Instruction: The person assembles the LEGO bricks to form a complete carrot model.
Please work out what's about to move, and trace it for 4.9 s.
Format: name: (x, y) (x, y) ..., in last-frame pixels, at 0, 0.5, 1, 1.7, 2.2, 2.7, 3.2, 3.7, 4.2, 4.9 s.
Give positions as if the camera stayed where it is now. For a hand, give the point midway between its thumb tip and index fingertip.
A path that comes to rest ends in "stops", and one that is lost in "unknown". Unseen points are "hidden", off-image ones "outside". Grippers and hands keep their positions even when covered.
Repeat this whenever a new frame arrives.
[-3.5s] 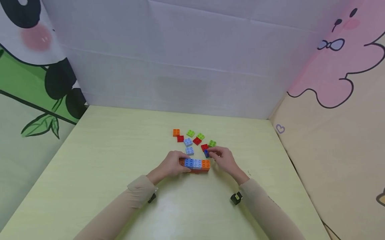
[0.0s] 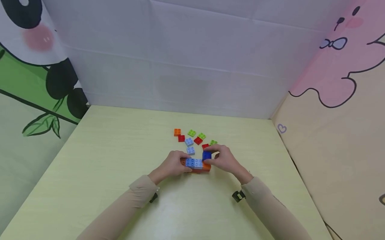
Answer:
right hand: (198, 156) (195, 160) (195, 162) stops

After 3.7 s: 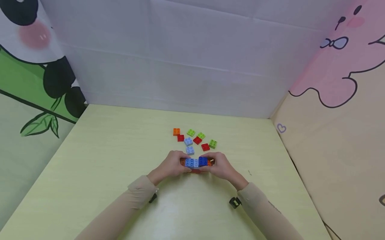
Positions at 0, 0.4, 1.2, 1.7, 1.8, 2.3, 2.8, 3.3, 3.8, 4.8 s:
left hand: (187, 164) (187, 164) (186, 164) (187, 164) (187, 164) (186, 161) (182, 146) (185, 151) (186, 152) (181, 149)

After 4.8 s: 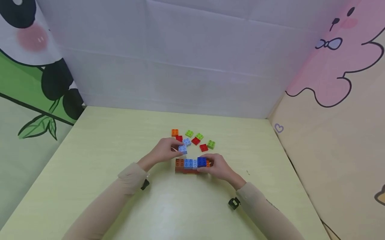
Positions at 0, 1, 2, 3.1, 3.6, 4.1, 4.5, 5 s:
light blue square brick: (183, 150) (184, 159) stops
left hand: (179, 150) (180, 159) (181, 162) stops

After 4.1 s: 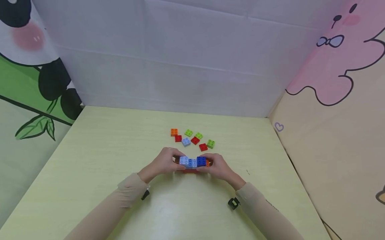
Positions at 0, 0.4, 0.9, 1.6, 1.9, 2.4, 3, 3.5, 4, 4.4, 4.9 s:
lime green square brick: (211, 143) (211, 143) (211, 143) (211, 143) (211, 143) (211, 143) (211, 144) (211, 144) (211, 142) (204, 142) (193, 150)
right hand: (192, 163) (191, 163) (191, 163) (192, 163) (197, 153) (204, 143) (204, 144) (203, 144) (203, 143) (198, 143) (187, 151)

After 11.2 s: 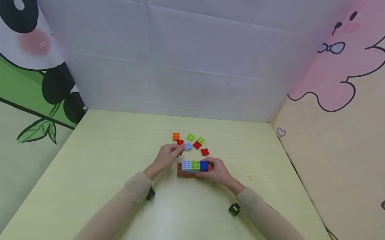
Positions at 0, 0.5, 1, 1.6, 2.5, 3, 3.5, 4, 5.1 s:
light blue square brick: (188, 146) (188, 146) (189, 146) (186, 148) (186, 147) (181, 151) (183, 153) (184, 157) (190, 159)
left hand: (181, 150) (185, 147) (185, 148) (182, 148) (181, 147) (177, 151) (179, 153) (181, 156) (186, 159)

